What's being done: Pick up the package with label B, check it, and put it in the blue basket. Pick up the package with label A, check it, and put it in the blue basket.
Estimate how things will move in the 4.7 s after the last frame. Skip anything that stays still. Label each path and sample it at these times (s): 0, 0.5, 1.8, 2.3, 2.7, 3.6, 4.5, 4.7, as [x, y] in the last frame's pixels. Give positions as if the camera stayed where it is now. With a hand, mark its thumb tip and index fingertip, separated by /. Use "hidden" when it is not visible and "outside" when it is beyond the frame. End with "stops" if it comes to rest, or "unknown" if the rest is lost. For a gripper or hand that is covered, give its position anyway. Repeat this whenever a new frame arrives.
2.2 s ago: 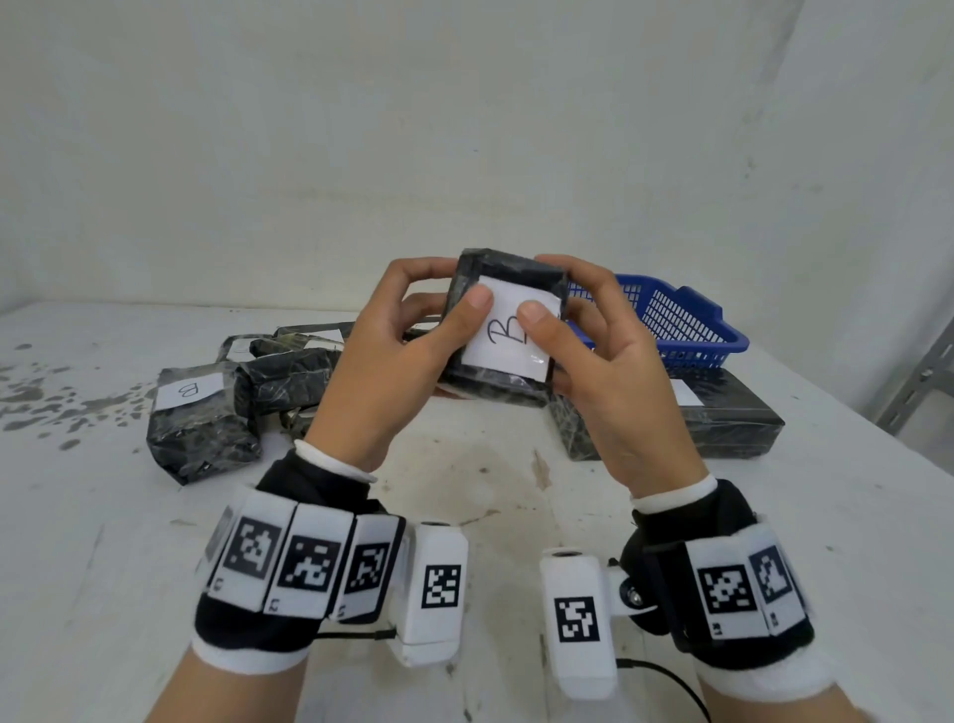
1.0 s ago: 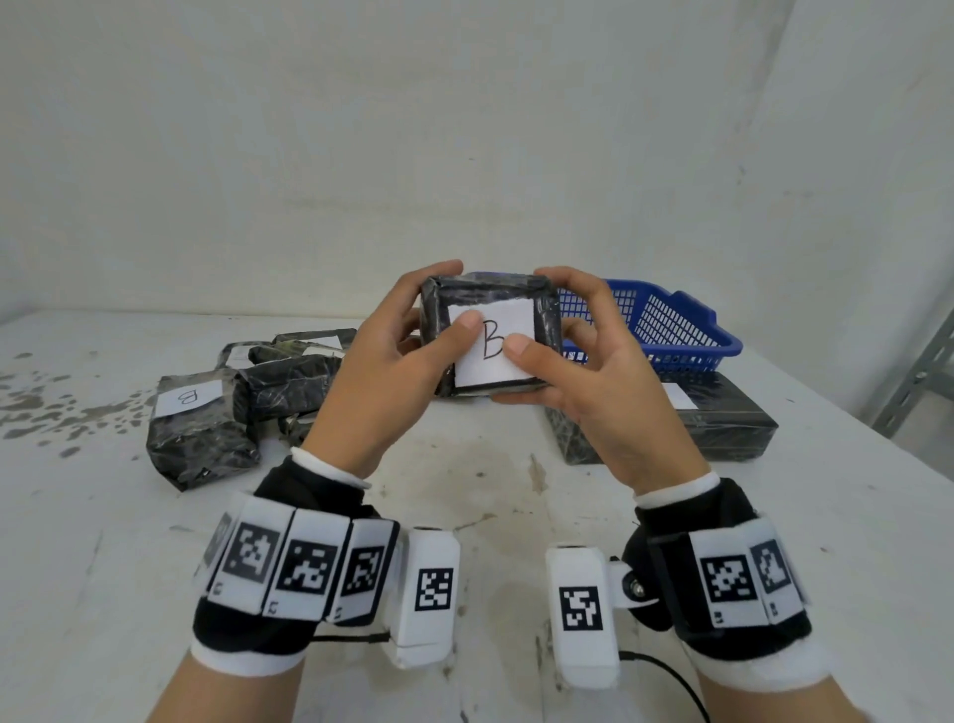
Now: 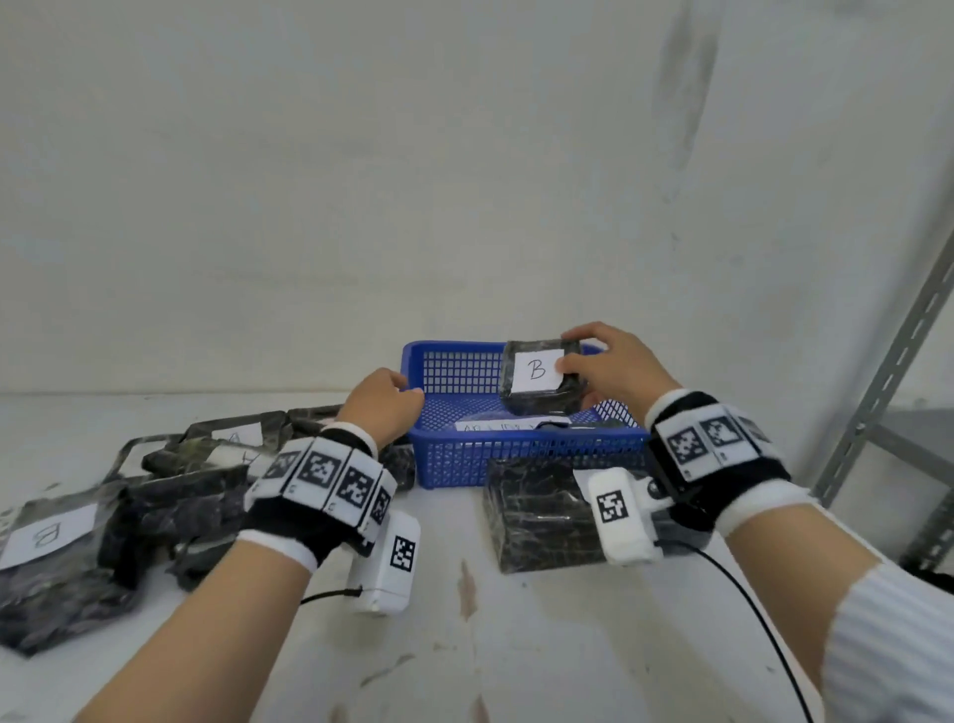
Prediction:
small black wrapped package labeled B: [541, 376] [495, 421] [485, 425] [485, 425] hidden hidden hidden hidden
rectangular black wrapped package labeled A: [319, 422] [319, 422] [347, 430] [335, 367] [367, 389] [378, 417] [384, 434] [387, 437]
left hand: [417, 387]/[407, 380] [416, 413]/[403, 376] [336, 418]/[291, 427] [305, 346]/[288, 359] [306, 366]/[306, 355] [314, 404]/[323, 389] [342, 424]/[344, 418] [329, 414]/[341, 427]
right hand: [559, 364]/[557, 341] [514, 419]/[509, 404] [487, 422]/[487, 422] [477, 385]/[474, 374] [448, 395]/[449, 337] [428, 433]/[444, 368] [429, 433]/[442, 404] [448, 418]/[442, 404]

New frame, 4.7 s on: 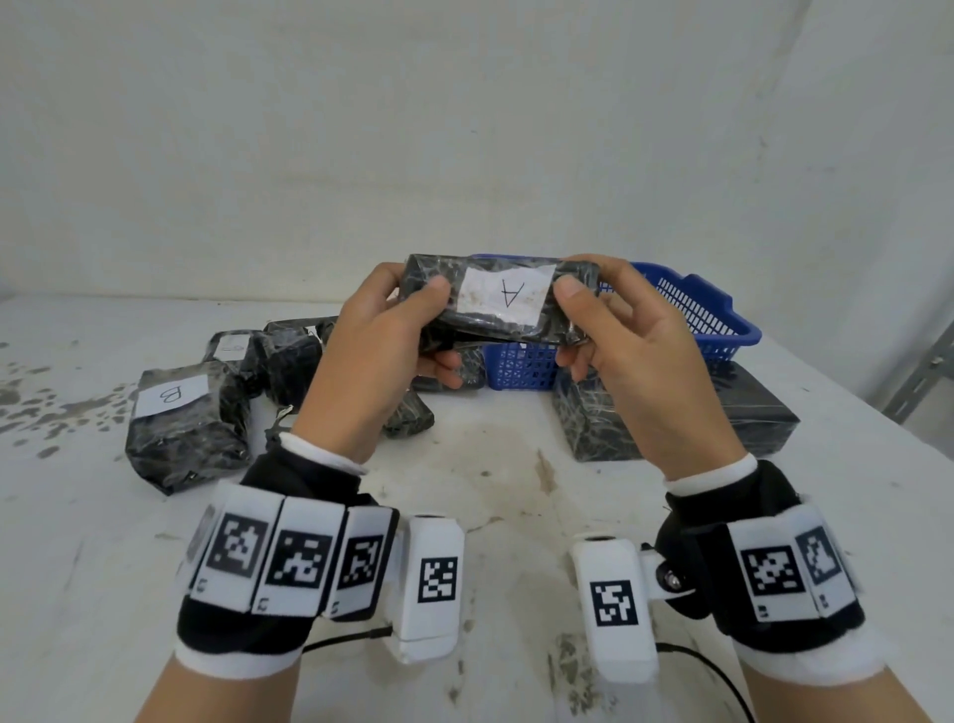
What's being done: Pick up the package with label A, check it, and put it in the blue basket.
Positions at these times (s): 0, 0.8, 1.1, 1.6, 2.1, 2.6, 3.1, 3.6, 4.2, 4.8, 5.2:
rectangular black wrapped package labeled A: [501, 298] [515, 311] [510, 298] [511, 313] [516, 309] [521, 299] [522, 316] [511, 312] [512, 296] [509, 319] [513, 326]
left hand: [445, 272]/[454, 288] [487, 280]/[477, 302] [494, 302]/[453, 247] [474, 313]/[465, 265] [487, 275]/[467, 258] [479, 289]/[481, 270] [505, 294]/[477, 307] [473, 270]/[465, 303] [448, 285]/[455, 288] [505, 324]/[464, 295] [512, 292]/[470, 300]
right hand: [562, 281]/[552, 271] [533, 309]/[568, 249] [558, 300]/[565, 245] [526, 335]/[549, 276] [559, 300]/[563, 247] [565, 298]/[567, 259] [539, 308]/[560, 278] [585, 281]/[555, 251] [572, 299]/[573, 245] [532, 334]/[559, 276] [550, 317]/[566, 293]

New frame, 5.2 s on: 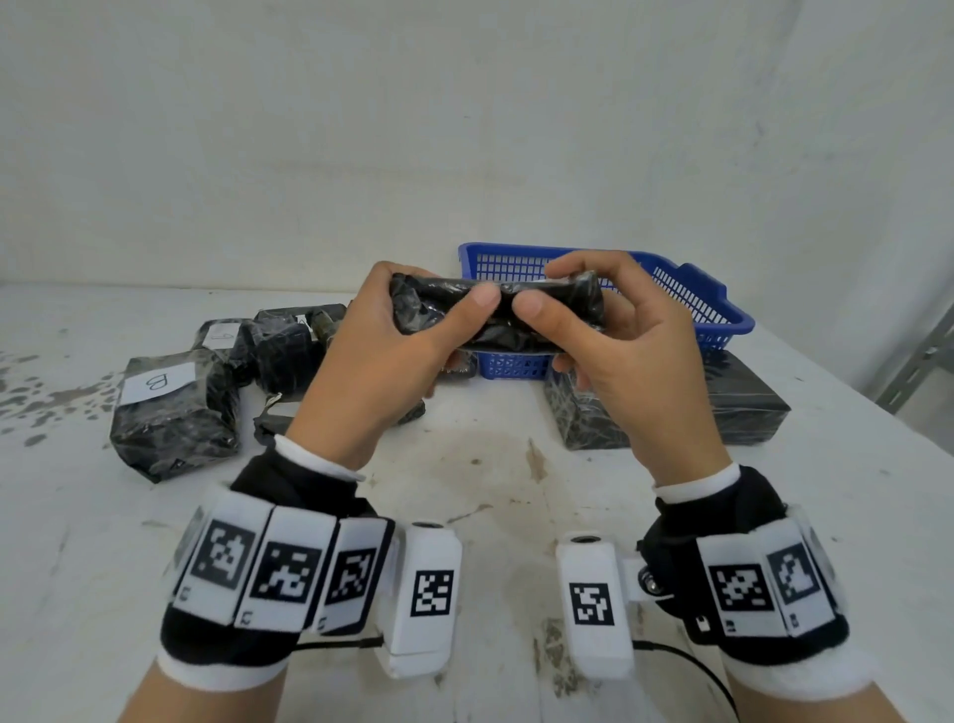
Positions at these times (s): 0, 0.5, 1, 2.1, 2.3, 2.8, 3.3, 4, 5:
rectangular black wrapped package labeled A: [498, 310] [493, 278] [503, 310] [487, 296] [485, 305] [508, 320] [503, 291] [491, 284] [499, 310]
left hand: [496, 275]/[456, 285] [452, 276]/[435, 257] [463, 268]/[460, 282] [444, 286]/[448, 274] [458, 280]/[447, 276] [482, 283]/[465, 235] [518, 315]/[501, 232] [461, 253]/[478, 263] [476, 280]/[480, 281]
right hand: [534, 300]/[552, 277] [550, 287]/[556, 228] [542, 288]/[543, 286] [542, 288]/[545, 233] [528, 299]/[541, 272] [545, 300]/[546, 318] [526, 289]/[528, 230] [501, 321]/[501, 275] [507, 315]/[516, 269]

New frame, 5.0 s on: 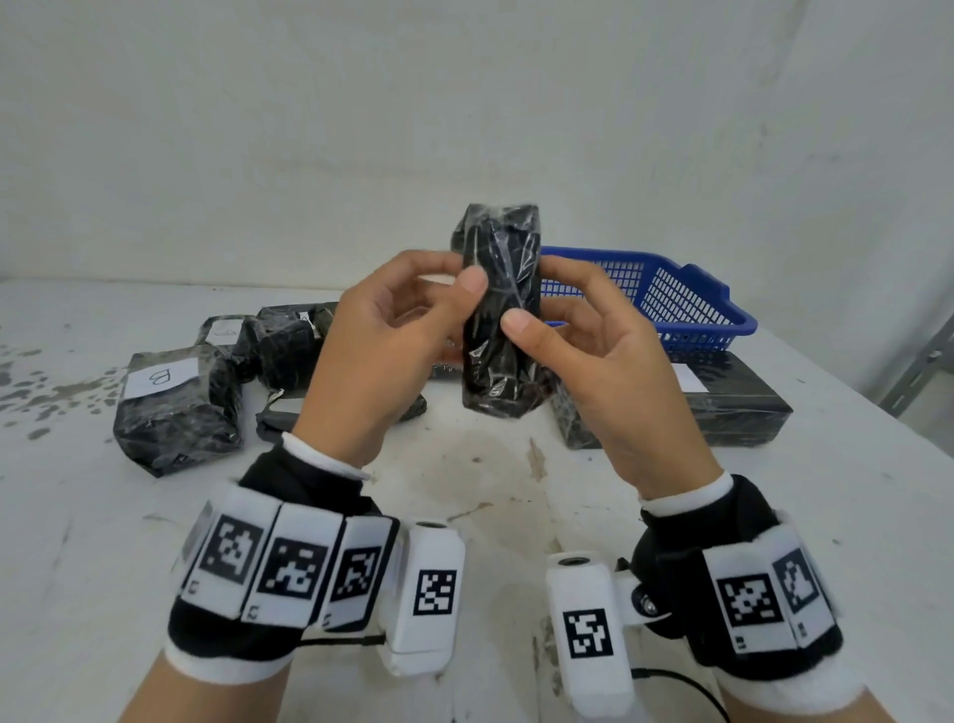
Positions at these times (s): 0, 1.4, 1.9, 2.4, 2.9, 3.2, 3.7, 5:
rectangular black wrapped package labeled A: [501, 309] [506, 285] [514, 286] [512, 250] [507, 289] [508, 311] [518, 290] [532, 275]
left hand: [479, 278]/[482, 279] [491, 289]/[493, 245] [489, 269]/[505, 257] [478, 301]/[485, 277] [489, 280]/[488, 267] [478, 278]/[481, 263] [477, 259]/[495, 285] [471, 287]/[455, 220]
right hand: [510, 313]/[519, 267] [522, 294]/[558, 221] [517, 308]/[531, 258] [519, 318]/[562, 219] [514, 307]/[535, 230] [522, 288]/[527, 239] [521, 295]/[525, 236] [642, 239]/[621, 196]

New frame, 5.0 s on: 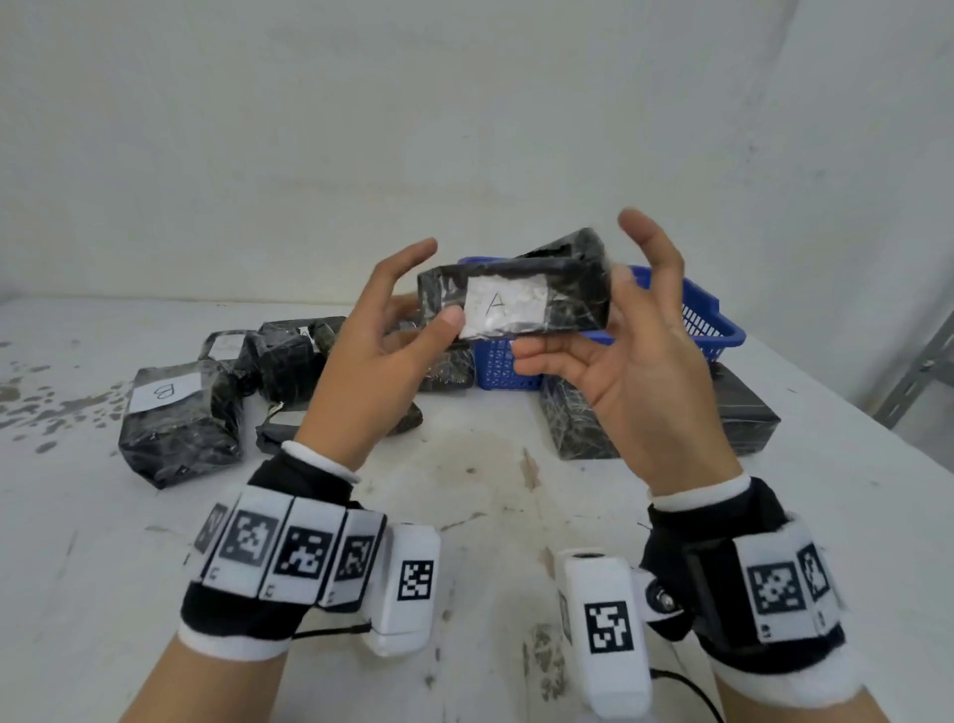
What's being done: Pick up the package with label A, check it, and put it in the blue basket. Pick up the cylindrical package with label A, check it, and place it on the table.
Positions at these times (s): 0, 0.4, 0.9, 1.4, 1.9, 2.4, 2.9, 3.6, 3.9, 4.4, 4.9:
rectangular black wrapped package labeled A: [514, 294] [529, 309] [575, 240] [624, 274] [626, 321] [630, 327] [630, 327] [630, 327] [630, 327] hidden hidden
cylindrical black wrapped package labeled A: [443, 371] [443, 371] [443, 371] [443, 371] [443, 371] [443, 371] [431, 355] [412, 329] [475, 289] [527, 299] [520, 309]
left hand: [460, 304]/[445, 241] [495, 314]/[475, 290] [554, 227]/[532, 218] [500, 260]/[483, 250] [492, 314]/[470, 282] [503, 308]/[472, 280] [429, 373]/[430, 332] [415, 367]/[424, 312] [493, 336]/[495, 252] [462, 298]/[444, 259] [467, 313]/[445, 264]
right hand: [620, 259]/[600, 218] [556, 332]/[578, 266] [609, 248]/[613, 219] [655, 266]/[650, 265] [654, 321]/[651, 316] [664, 326]/[649, 324] [649, 291]/[647, 296] [610, 304]/[600, 297] [510, 298]/[511, 246] [589, 307]/[586, 262] [565, 321]/[591, 266]

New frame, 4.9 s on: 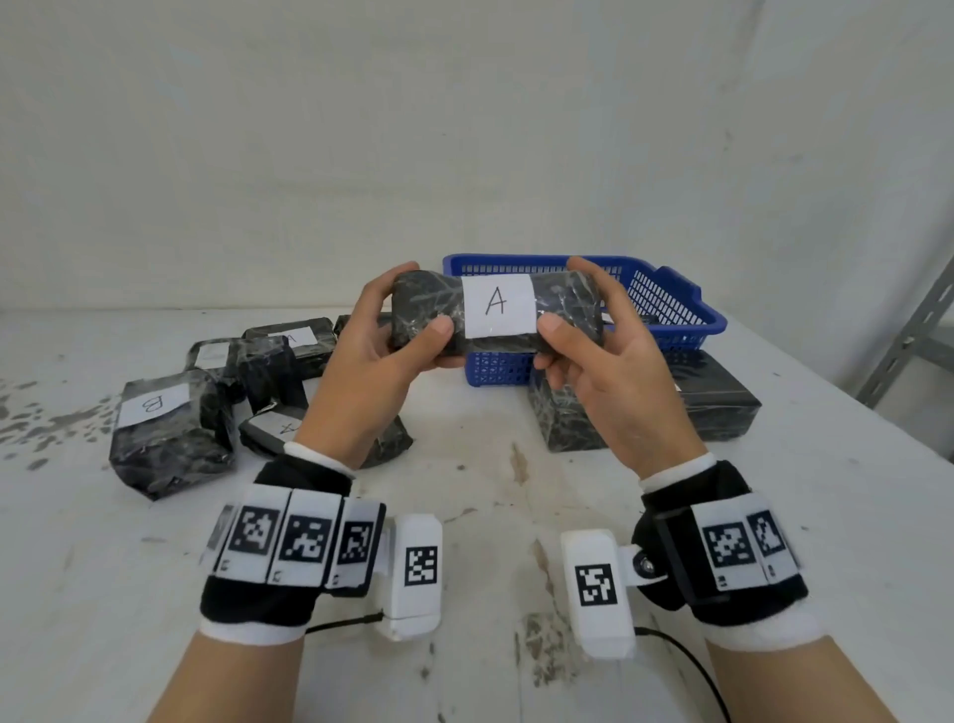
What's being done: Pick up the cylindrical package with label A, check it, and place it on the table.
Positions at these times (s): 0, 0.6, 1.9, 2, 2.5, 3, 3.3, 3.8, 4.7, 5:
cylindrical black wrapped package labeled A: [498, 310] [494, 310] [487, 308] [486, 310] [481, 319] [491, 332] [490, 314] [494, 321] [492, 332] [486, 318]
left hand: [447, 316]/[424, 267] [471, 317]/[431, 272] [476, 316]/[425, 269] [465, 307]/[421, 269] [402, 279]/[429, 290] [457, 296]/[444, 298] [460, 305]/[440, 271] [431, 287]/[451, 296] [467, 317]/[451, 312] [470, 317]/[424, 268]
right hand: [545, 319]/[569, 263] [504, 328]/[576, 253] [505, 326]/[567, 259] [508, 322]/[564, 259] [562, 290]/[556, 263] [523, 311]/[555, 293] [522, 315]/[575, 259] [532, 311]/[552, 294] [521, 317]/[544, 302] [511, 333]/[553, 279]

